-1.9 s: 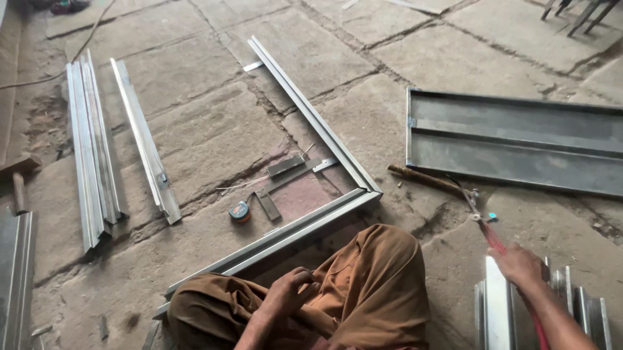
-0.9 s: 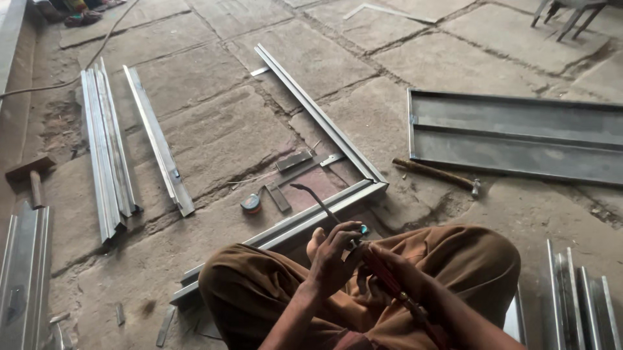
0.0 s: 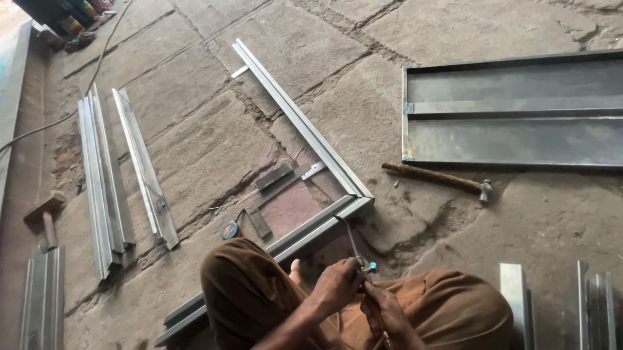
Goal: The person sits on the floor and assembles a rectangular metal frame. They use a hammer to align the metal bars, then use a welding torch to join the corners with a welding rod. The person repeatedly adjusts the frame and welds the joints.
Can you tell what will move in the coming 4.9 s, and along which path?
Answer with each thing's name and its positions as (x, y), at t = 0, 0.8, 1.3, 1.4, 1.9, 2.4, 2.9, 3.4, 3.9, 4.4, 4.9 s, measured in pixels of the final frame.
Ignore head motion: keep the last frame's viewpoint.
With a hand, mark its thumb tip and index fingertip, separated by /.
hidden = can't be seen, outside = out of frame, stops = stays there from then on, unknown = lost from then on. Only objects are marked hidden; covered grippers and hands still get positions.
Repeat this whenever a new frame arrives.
gas welding torch with red handle: (364, 270) (362, 266) (363, 268) (361, 265) (362, 269) (361, 271) (363, 269) (367, 269) (378, 276) (367, 283) (368, 283)
left hand: (363, 274)/(358, 268) (364, 265)/(355, 263) (365, 264)/(356, 264) (365, 263)/(354, 263) (364, 266)/(354, 266) (364, 269)/(355, 268) (365, 269)/(356, 267) (362, 269)/(357, 264) (368, 276)/(364, 269) (374, 283)/(375, 266) (376, 280)/(374, 270)
right hand: (369, 281)/(354, 289) (498, 281)/(503, 263) (499, 266)/(494, 260) (493, 258)/(487, 254) (506, 264)/(496, 263) (506, 274)/(499, 263) (420, 251)/(428, 249) (383, 275)/(376, 285) (395, 281)/(383, 291) (392, 276)/(372, 301) (390, 276)/(371, 295)

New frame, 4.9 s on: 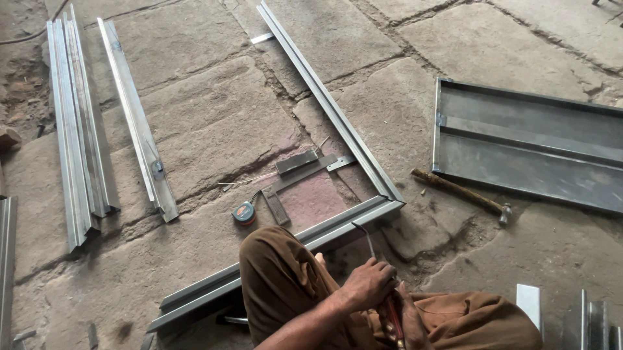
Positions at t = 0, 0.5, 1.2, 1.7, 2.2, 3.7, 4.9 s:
gas welding torch with red handle: (384, 286) (382, 285) (385, 285) (391, 297) (395, 301) (357, 284) (398, 310)
left hand: (396, 284)/(392, 274) (392, 284)/(390, 275) (388, 285)/(390, 272) (391, 289)/(392, 279) (396, 295)/(397, 285) (358, 281)/(367, 260) (398, 288)/(401, 275)
right hand: (405, 281)/(383, 298) (399, 280)/(377, 293) (396, 282)/(380, 303) (401, 290)/(385, 302) (409, 293)/(394, 315) (356, 277)/(343, 286) (394, 303)/(385, 299)

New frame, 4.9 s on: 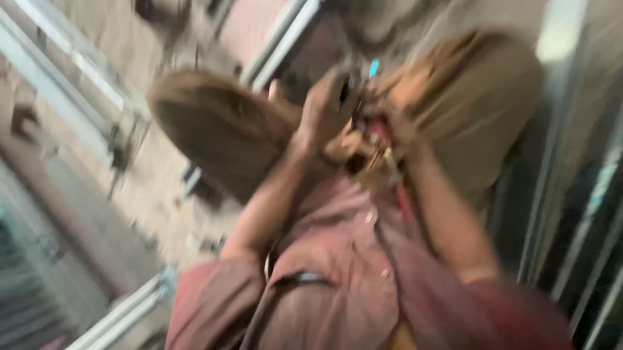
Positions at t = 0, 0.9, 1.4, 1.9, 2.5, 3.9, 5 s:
gas welding torch with red handle: (368, 109) (417, 67) (437, 60) (435, 49) (411, 83) (415, 89) (383, 72)
orange and silver spark lighter: (232, 171) (232, 171) (232, 171) (232, 171) (219, 178) (370, 41) (359, 50)
left hand: (356, 86)/(352, 69) (386, 74)/(381, 53) (404, 61)/(392, 44) (266, 108)/(256, 96) (240, 176)/(230, 171) (379, 76)/(374, 40) (368, 86)/(362, 69)
right hand: (367, 102)/(358, 103) (458, 52)/(425, 78) (498, 34)/(464, 87) (445, 50)/(426, 80) (432, 71)/(406, 100) (437, 92)/(407, 109) (420, 63)/(380, 89)

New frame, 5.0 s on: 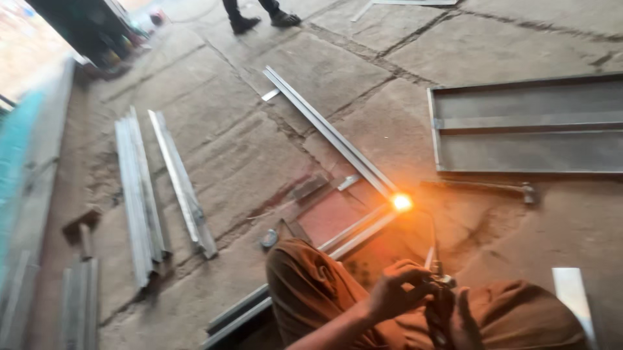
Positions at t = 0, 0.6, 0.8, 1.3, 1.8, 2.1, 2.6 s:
gas welding torch with red handle: (438, 282) (438, 295) (434, 290) (418, 284) (414, 296) (415, 300) (423, 294)
left hand: (431, 289)/(428, 274) (441, 300)/(445, 274) (437, 299)/(449, 285) (421, 300)/(422, 295) (425, 308)/(429, 302) (427, 305)/(429, 296) (425, 301)/(431, 293)
right hand: (465, 284)/(428, 295) (460, 295)/(427, 303) (451, 299)/(428, 316) (429, 298)/(415, 310) (420, 322)/(407, 335) (435, 312)/(408, 334) (438, 311)/(419, 326)

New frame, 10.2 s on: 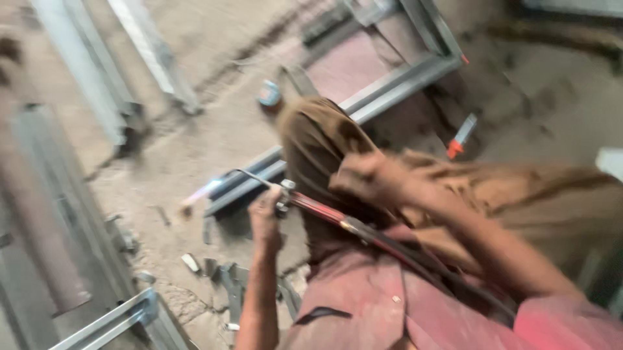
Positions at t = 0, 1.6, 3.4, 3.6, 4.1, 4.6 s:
gas welding torch with red handle: (295, 198) (359, 146) (323, 207) (298, 188) (350, 124) (417, 102)
hammer with wooden handle: (555, 37) (509, 69) (476, 89) (476, 89) hidden hidden
right hand: (344, 183)/(344, 182) (513, 96)/(507, 102) (344, 233)/(355, 217) (359, 228)/(361, 231) (401, 148)/(393, 150) (450, 151)/(446, 151)

